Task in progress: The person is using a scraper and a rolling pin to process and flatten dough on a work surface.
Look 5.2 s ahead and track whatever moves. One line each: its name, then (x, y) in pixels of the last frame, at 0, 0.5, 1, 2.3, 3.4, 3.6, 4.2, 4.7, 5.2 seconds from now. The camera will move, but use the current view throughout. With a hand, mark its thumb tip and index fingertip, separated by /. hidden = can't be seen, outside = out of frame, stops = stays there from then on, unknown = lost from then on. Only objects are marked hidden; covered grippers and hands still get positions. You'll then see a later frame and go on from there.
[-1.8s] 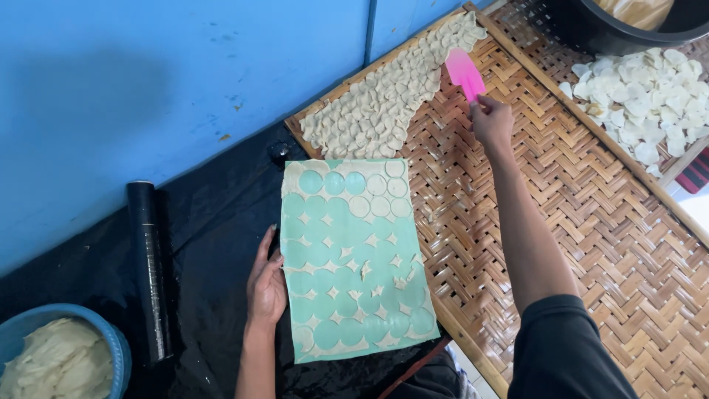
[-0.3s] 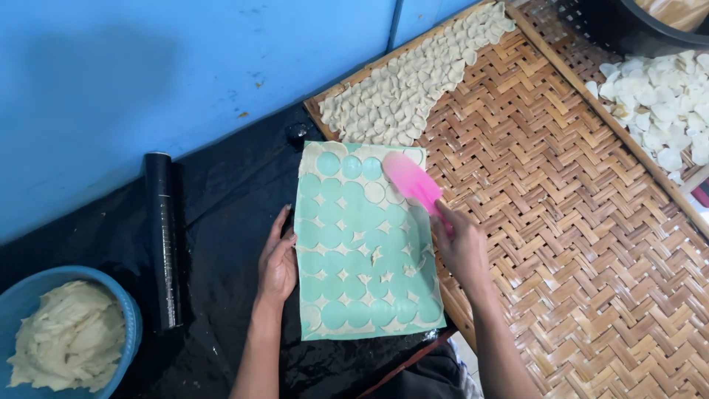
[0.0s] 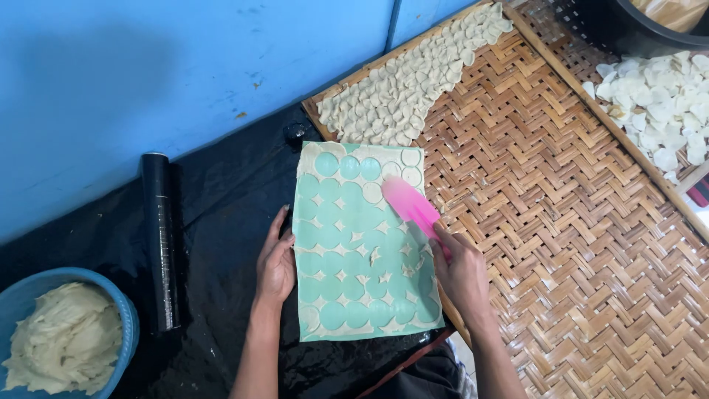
pink plastic spatula: (418, 212) (418, 211) (410, 209) (492, 99) (508, 86) (458, 152) (437, 215) (428, 212) (429, 209)
round dough disc: (372, 193) (372, 193) (375, 191) (472, 68) hidden hidden hidden hidden hidden
right hand: (434, 243)/(435, 225) (432, 241)/(434, 223) (427, 240)/(428, 227) (495, 130)/(495, 121) (513, 114)/(516, 102) (471, 186)/(475, 171) (451, 247)/(453, 231) (444, 245)/(445, 229) (447, 242)/(440, 233)

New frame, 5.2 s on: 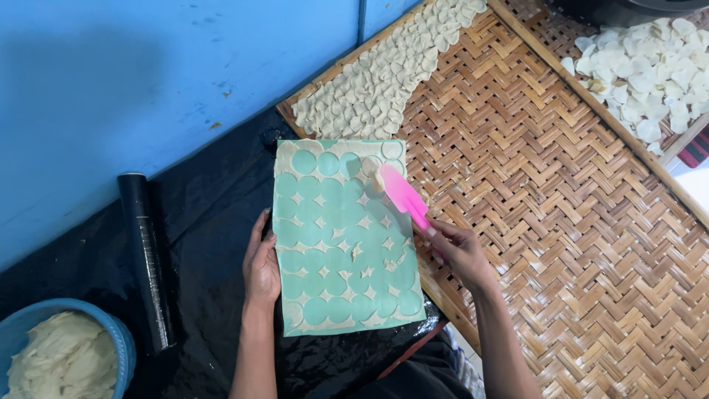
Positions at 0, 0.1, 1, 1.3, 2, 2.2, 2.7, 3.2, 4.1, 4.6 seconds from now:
pink plastic spatula: (410, 201) (411, 199) (482, 50) (485, 53) (434, 128) (419, 178) (411, 189) (406, 185) (414, 174) (484, 64)
round dough disc: (380, 177) (384, 175) (468, 23) hidden hidden hidden hidden hidden hidden hidden
round dough disc: (370, 165) (370, 165) (370, 165) (370, 165) (370, 165) (370, 165) (370, 165) (371, 163) (388, 147) (471, 33)
right hand: (430, 232)/(423, 224) (432, 230)/(426, 220) (481, 73)/(481, 69) (486, 75)/(491, 69) (450, 162)/(451, 147) (437, 209)/(438, 194) (427, 220)/(427, 205) (420, 215)/(421, 201) (431, 208)/(426, 196) (487, 94)/(491, 84)

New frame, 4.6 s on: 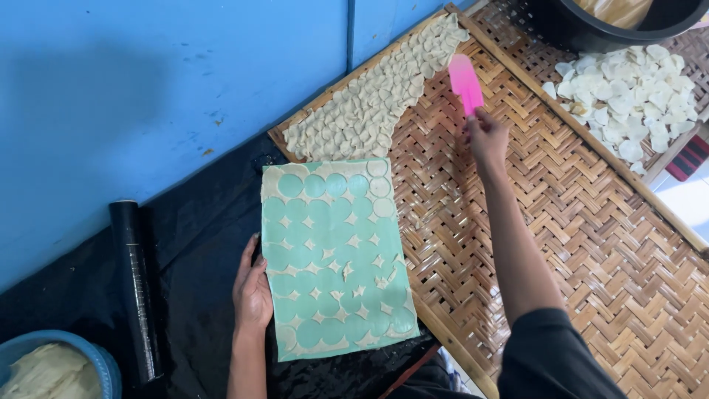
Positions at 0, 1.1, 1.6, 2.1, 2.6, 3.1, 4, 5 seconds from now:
pink plastic spatula: (468, 89) (476, 85) (418, 188) (410, 185) (407, 184) (432, 155) (453, 105) (418, 194)
round dough disc: (377, 167) (377, 167) (377, 167) (377, 167) (373, 161) (415, 127) hidden hidden
right hand: (471, 117)/(475, 108) (483, 114)/(484, 101) (432, 220)/(435, 204) (426, 216)/(427, 198) (421, 219)/(422, 201) (441, 195)/(443, 180) (458, 125)/(463, 117) (433, 229)/(434, 211)

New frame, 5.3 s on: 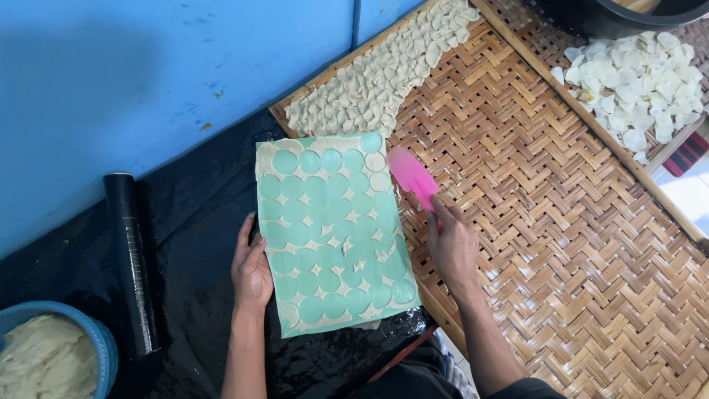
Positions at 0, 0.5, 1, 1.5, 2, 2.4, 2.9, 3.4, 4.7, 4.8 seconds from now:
pink plastic spatula: (417, 181) (410, 181) (403, 175) (436, 121) (442, 114) (441, 116) (424, 194) (419, 192) (422, 195) (415, 197)
round dough disc: (376, 162) (376, 161) (375, 149) (419, 91) (413, 82) stops
right hand: (432, 215)/(433, 199) (424, 213)/(426, 196) (420, 212)/(419, 197) (443, 153)/(444, 141) (450, 144)/(454, 131) (453, 151)/(456, 135) (442, 228)/(442, 212) (434, 225)/(433, 210) (443, 229)/(441, 212) (435, 230)/(433, 219)

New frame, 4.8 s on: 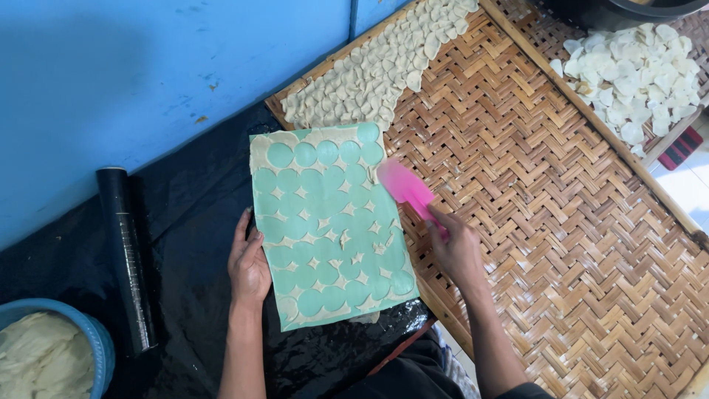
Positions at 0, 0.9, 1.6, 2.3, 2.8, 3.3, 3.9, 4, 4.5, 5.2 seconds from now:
pink plastic spatula: (411, 192) (318, 225) (318, 211) (320, 201) (330, 237) (351, 244) (345, 230) (354, 237) (321, 278) (336, 241)
green silicone mat: (331, 226) (262, 253) (245, 248) (237, 247) (229, 238) (230, 228) stops
round dough disc: (374, 175) (282, 211) (284, 186) (282, 199) (292, 234) hidden hidden hidden hidden hidden
left hand: (260, 233)/(251, 210) (187, 280)/(161, 268) (190, 292)/(153, 281) (261, 361)/(207, 355) (243, 346)/(177, 349) (242, 340)/(172, 345) (243, 340)/(175, 348) (242, 339)/(177, 345) (246, 336)/(182, 340) (250, 335)/(186, 342)
right hand: (431, 225)/(428, 213) (343, 263)/(347, 246) (334, 254)/(336, 238) (348, 224)/(352, 212) (362, 256)/(354, 239) (385, 267)/(378, 248) (378, 258)/(373, 241) (384, 260)/(378, 244) (359, 302)/(348, 283) (370, 271)/(363, 255)

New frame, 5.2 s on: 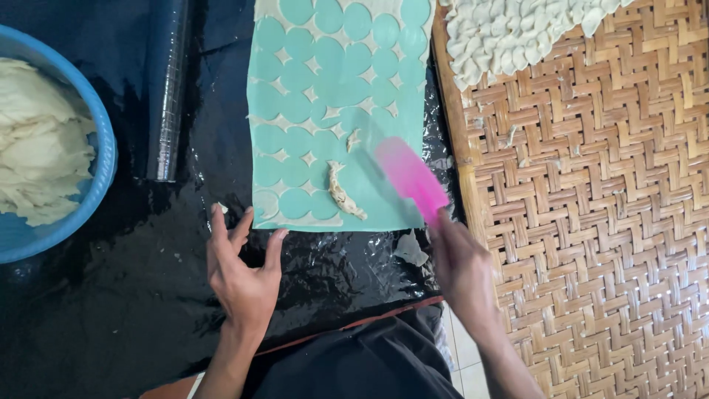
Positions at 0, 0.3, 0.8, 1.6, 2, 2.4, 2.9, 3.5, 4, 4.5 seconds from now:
pink plastic spatula: (415, 183) (472, 249) (426, 273) (456, 243) (446, 187) (412, 193) (400, 157) (390, 201) (325, 195) (385, 181)
left hand: (283, 231)/(217, 204) (277, 222)/(206, 196) (270, 216)/(203, 189) (268, 216)/(199, 190) (272, 217)/(205, 189) (271, 216)/(206, 193) (278, 218)/(215, 195) (264, 224)/(211, 192) (252, 218)/(211, 192) (267, 207)/(241, 183)
right hand: (436, 234)/(436, 214) (498, 286)/(503, 272) (452, 303)/(455, 291) (479, 283)/(480, 273) (464, 244)/(470, 215) (468, 245)/(444, 206) (434, 203)/(432, 167) (431, 210)/(421, 196) (366, 206)/(377, 215) (429, 219)/(428, 198)

